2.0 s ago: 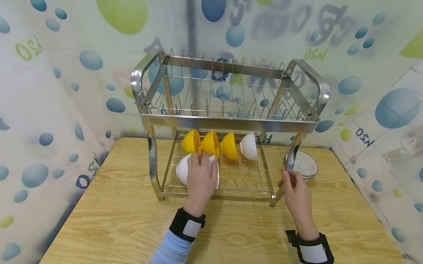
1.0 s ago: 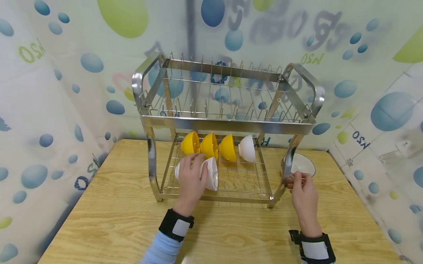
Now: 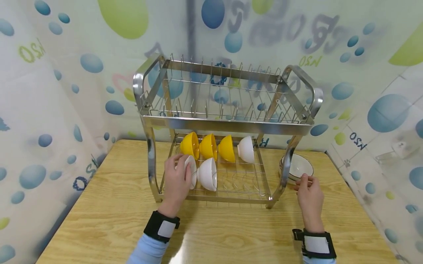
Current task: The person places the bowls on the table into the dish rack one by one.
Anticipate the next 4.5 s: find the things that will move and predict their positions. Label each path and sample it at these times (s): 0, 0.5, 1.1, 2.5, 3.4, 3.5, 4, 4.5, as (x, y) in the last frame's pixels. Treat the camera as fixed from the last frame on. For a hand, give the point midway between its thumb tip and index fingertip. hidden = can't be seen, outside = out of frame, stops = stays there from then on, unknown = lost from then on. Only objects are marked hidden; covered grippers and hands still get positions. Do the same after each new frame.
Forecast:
left hand: (186, 161) (183, 162) (180, 163) stops
right hand: (302, 175) (312, 176) (306, 174) (307, 177) (310, 171) (310, 170) (311, 166) (318, 163)

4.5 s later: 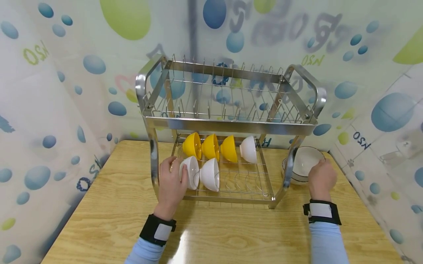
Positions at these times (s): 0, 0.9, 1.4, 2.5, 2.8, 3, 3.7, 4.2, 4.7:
white floral bowl with dark rim: (307, 161) (316, 173) (314, 176) (315, 179) (313, 181) (310, 183) (278, 186) (265, 182) (254, 180)
left hand: (180, 163) (184, 161) (188, 159) (199, 160) (199, 159) (201, 159) (207, 160) (212, 161) (214, 160)
right hand: (321, 163) (334, 171) (328, 174) (327, 171) (322, 169) (316, 169) (286, 172) (275, 169) (263, 169)

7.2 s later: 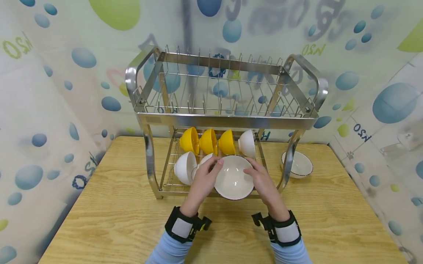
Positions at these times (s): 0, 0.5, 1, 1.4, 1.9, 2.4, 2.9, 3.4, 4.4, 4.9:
white floral bowl with dark rim: (234, 177) (236, 178) (239, 179) (238, 178) (237, 176) (236, 173) (238, 173) (240, 174) (242, 173) (238, 167)
left hand: (220, 160) (222, 162) (225, 163) (225, 163) (223, 163) (219, 159) (223, 159) (225, 160) (232, 159) (235, 157)
right hand: (240, 163) (242, 163) (245, 163) (245, 162) (246, 158) (265, 158) (286, 165) (282, 166) (277, 169) (277, 170)

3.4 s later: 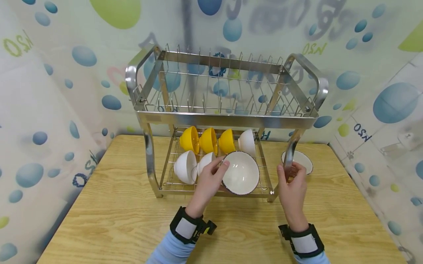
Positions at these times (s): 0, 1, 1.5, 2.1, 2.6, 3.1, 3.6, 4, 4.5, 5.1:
white floral bowl with dark rim: (240, 173) (242, 172) (238, 166) (233, 160) (231, 161) stops
left hand: (225, 159) (232, 158) (235, 156) (234, 153) (233, 155) stops

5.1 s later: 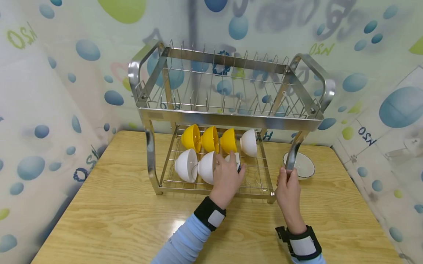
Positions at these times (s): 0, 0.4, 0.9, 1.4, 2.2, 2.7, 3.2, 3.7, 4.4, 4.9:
left hand: (235, 157) (235, 158) (235, 158) (234, 163) (225, 171) (215, 166) (202, 162) (193, 158) (185, 155) (180, 155)
right hand: (278, 170) (278, 171) (279, 171) (279, 170) (279, 168) (291, 168) (300, 168) (306, 169) (314, 177) (305, 176)

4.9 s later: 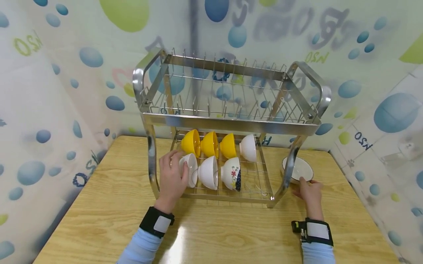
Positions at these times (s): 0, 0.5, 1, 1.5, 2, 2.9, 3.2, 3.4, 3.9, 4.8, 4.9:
white bowl with dark rim: (299, 170) (299, 170) (299, 170) (298, 171) (300, 173) (309, 170) (312, 171) (314, 171) (316, 172) (313, 179) (308, 180)
left hand: (180, 159) (178, 158) (177, 158) (178, 159) (180, 158) (188, 153) (190, 153) (192, 153) (196, 153) (204, 154) (206, 154)
right hand: (304, 180) (298, 179) (301, 180) (303, 180) (304, 182) (319, 178) (322, 176) (323, 174) (324, 171) (324, 175) (320, 176)

